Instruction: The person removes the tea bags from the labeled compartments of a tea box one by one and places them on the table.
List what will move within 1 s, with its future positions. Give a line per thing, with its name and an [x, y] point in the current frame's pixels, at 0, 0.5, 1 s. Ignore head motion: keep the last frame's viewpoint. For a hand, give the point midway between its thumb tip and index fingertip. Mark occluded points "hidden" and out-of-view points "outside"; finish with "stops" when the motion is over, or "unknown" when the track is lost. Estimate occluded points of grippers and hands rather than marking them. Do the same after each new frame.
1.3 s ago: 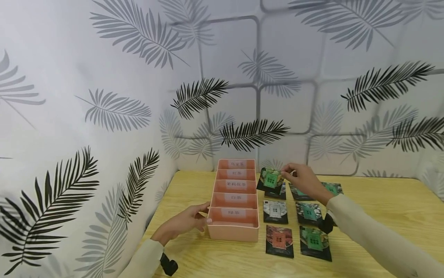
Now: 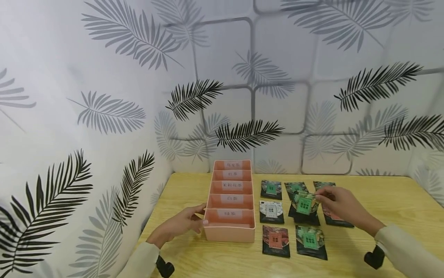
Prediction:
green and black tea bag: [304, 206] [323, 217] [341, 234]
right hand: [308, 193] [326, 201] [340, 213]

